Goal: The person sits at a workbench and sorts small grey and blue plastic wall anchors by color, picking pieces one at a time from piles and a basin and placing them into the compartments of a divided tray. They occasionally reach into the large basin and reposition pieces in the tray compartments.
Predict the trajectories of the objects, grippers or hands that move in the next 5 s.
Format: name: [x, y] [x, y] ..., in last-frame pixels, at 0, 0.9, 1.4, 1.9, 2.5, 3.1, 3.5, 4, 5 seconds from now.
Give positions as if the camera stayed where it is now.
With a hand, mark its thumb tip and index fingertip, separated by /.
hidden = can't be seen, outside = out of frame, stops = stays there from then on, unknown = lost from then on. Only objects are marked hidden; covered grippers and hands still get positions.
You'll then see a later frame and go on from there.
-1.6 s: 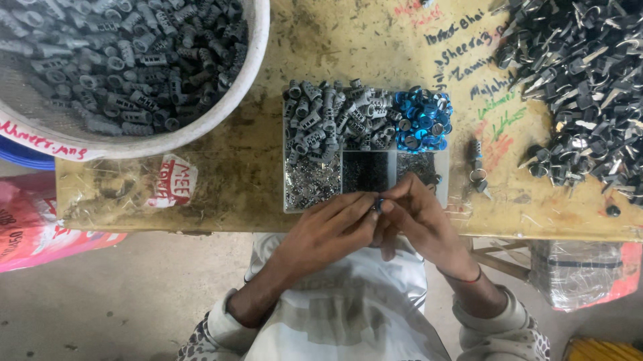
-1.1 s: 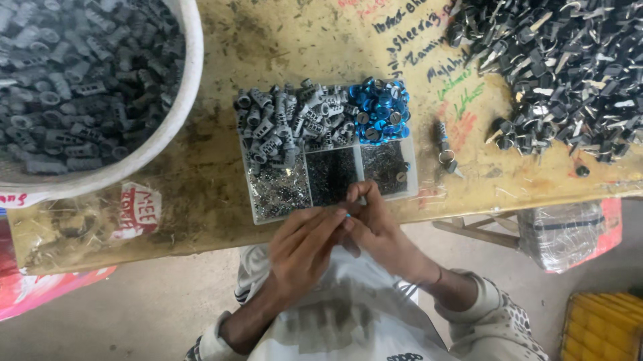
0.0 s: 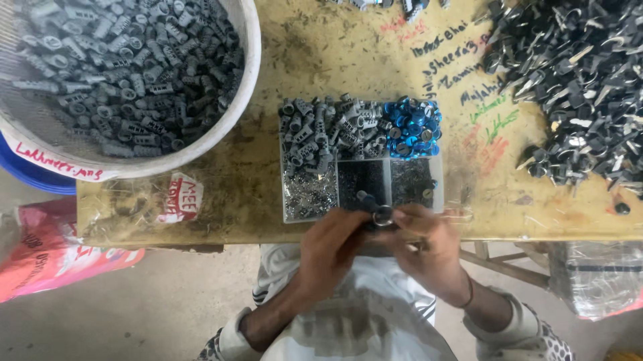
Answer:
tiny silver metal piece: hidden hidden hidden [311, 214] [337, 211] [349, 210] [358, 208] [368, 211] [364, 211]
left hand: [361, 235]/[365, 215] [316, 212]/[311, 209] [317, 210]/[312, 207] [315, 218]/[305, 215] [334, 215]/[335, 206] [343, 213]/[345, 204] [353, 212]/[354, 200] [360, 217]/[361, 204] [359, 214]/[363, 210]
right hand: [379, 240]/[401, 218] [432, 193]/[436, 181] [423, 154]/[429, 143] [427, 185]/[423, 177] [379, 208]/[371, 194] [371, 206]/[366, 194] [370, 196]/[365, 200] [376, 209]/[356, 206] [414, 193]/[416, 184]

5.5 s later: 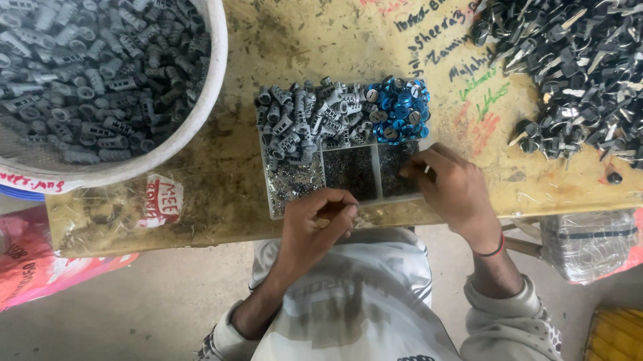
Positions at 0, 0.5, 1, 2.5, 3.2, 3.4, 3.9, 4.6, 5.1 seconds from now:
grey lock cylinder: hidden hidden hidden [348, 103] [366, 212] [359, 212] [353, 206] [343, 214] [359, 207]
blue metal cap: hidden hidden hidden hidden hidden hidden hidden [397, 105] [368, 207]
tiny silver metal piece: [357, 206] [362, 207] [359, 210] [345, 211] [359, 213] hidden hidden hidden hidden
left hand: [350, 209]/[353, 205] [354, 209]/[361, 204] [351, 213]/[356, 204] [340, 213]/[345, 214] [354, 218]/[354, 218] [350, 218]/[348, 219] [354, 213]/[353, 204] [350, 224]/[353, 214] [355, 223]/[352, 215]
right hand: [412, 171]/[412, 165] [371, 216]/[378, 207] [368, 215]/[375, 207] [343, 100]/[352, 92] [368, 219]/[365, 195] [368, 213]/[357, 198] [367, 214]/[358, 198] [395, 119]/[399, 109] [378, 216]/[366, 198]

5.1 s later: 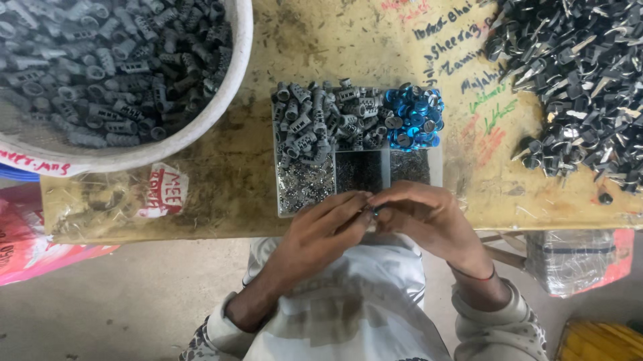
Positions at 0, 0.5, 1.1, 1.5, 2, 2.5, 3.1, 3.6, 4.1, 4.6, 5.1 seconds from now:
grey lock cylinder: [368, 212] [361, 206] [353, 200] [353, 206] [366, 211] [359, 210] [382, 230] [469, 144] stops
blue metal cap: [376, 212] [371, 207] [366, 200] [364, 207] [376, 212] [366, 211] [387, 231] [426, 194] [468, 155] stops
black-headed key: hidden hidden hidden [504, 95] [477, 175] [388, 209] hidden hidden [471, 168] stops
left hand: [362, 227]/[360, 219] [367, 230]/[369, 207] [361, 210]/[362, 194] [362, 215]/[367, 197] [375, 218]/[384, 201] [360, 220]/[366, 201] [381, 239]/[387, 221] [312, 197]/[309, 192] [315, 204]/[307, 201] [313, 199]/[311, 191] [330, 198]/[333, 190]
right hand: [385, 221]/[375, 203] [369, 224]/[375, 208] [491, 115]/[504, 97] [491, 97]/[499, 85] [486, 172]/[474, 165] [408, 218]/[393, 191] [415, 239]/[398, 203] [423, 175]/[421, 162] [365, 189]/[361, 175] [363, 186]/[365, 175] [372, 182]/[369, 182]

